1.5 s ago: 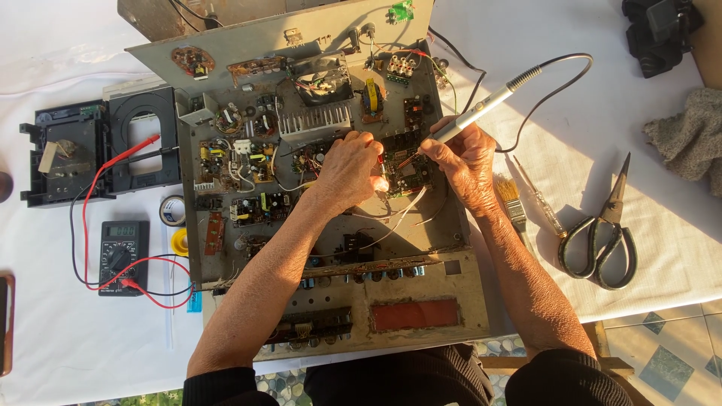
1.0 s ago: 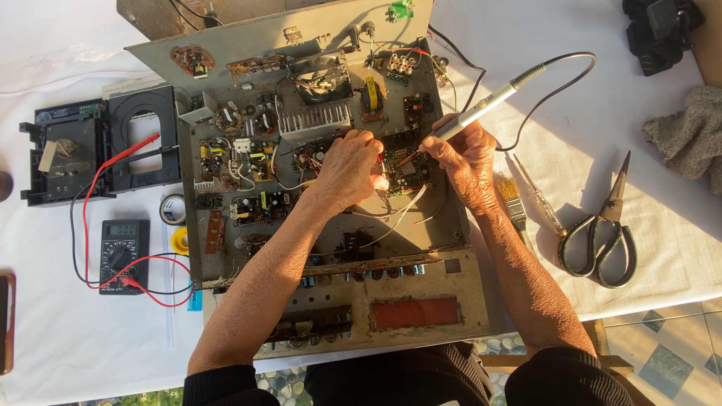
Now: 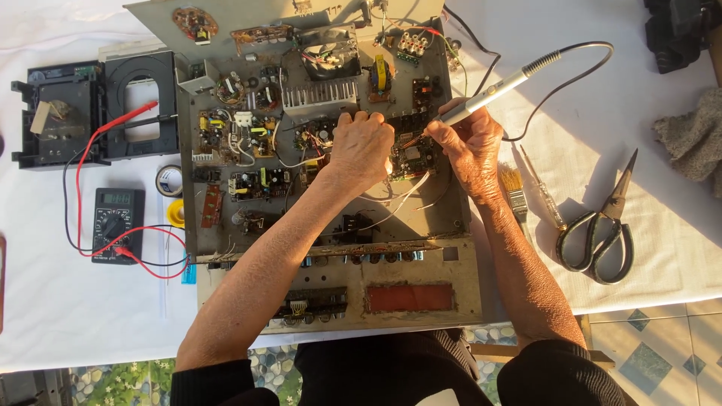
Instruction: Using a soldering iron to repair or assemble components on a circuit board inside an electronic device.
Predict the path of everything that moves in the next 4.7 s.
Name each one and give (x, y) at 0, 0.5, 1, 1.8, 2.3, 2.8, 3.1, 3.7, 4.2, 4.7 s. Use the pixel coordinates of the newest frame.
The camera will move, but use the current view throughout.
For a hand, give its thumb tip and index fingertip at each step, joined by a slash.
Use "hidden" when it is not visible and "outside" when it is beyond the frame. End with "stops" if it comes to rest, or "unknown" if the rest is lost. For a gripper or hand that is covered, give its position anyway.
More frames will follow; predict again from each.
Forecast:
white and grey soldering iron: (479, 99) (500, 112) (529, 116) (512, 120) (513, 121) (513, 118) (518, 118) stops
right hand: (427, 121)/(440, 111) (439, 130)/(450, 117) (470, 130)/(481, 114) (457, 130)/(469, 118) (454, 129)/(468, 117) (478, 126)/(474, 112) (466, 124)/(472, 109) (473, 125)/(479, 113) stops

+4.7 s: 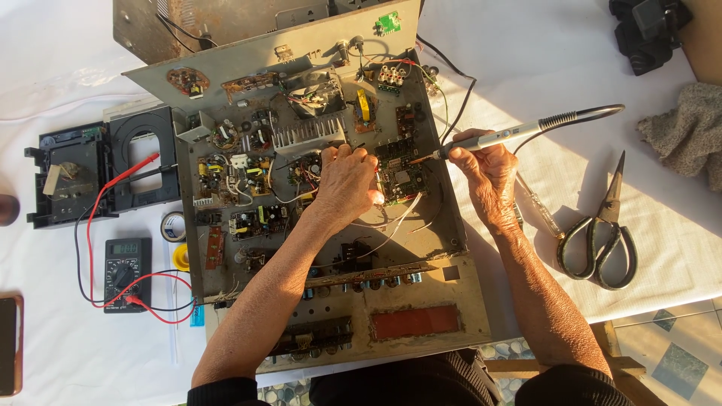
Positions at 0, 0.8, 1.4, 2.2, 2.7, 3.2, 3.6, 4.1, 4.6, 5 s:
white and grey soldering iron: (494, 138) (493, 141) (495, 143) (502, 145) (498, 146) (503, 145) (506, 146) (511, 147) (488, 179) (499, 162)
right hand: (449, 146)/(451, 138) (444, 151)/(451, 137) (444, 151)/(453, 139) (451, 147)/(459, 138) (445, 149)/(455, 139) (448, 149)/(458, 142) (450, 149)/(460, 141) (452, 151)/(462, 143) (431, 173)/(445, 160) (442, 161)/(456, 149)

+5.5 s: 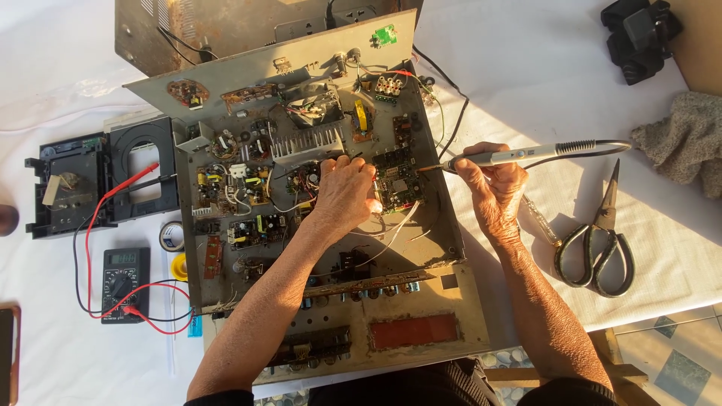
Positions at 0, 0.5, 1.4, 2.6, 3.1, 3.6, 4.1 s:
white and grey soldering iron: (509, 156) (503, 156) (492, 178) (500, 169) (501, 165) stops
right hand: (459, 156)/(466, 149) (451, 158)/(460, 151) (437, 173)/(451, 163) (445, 167)/(458, 160) stops

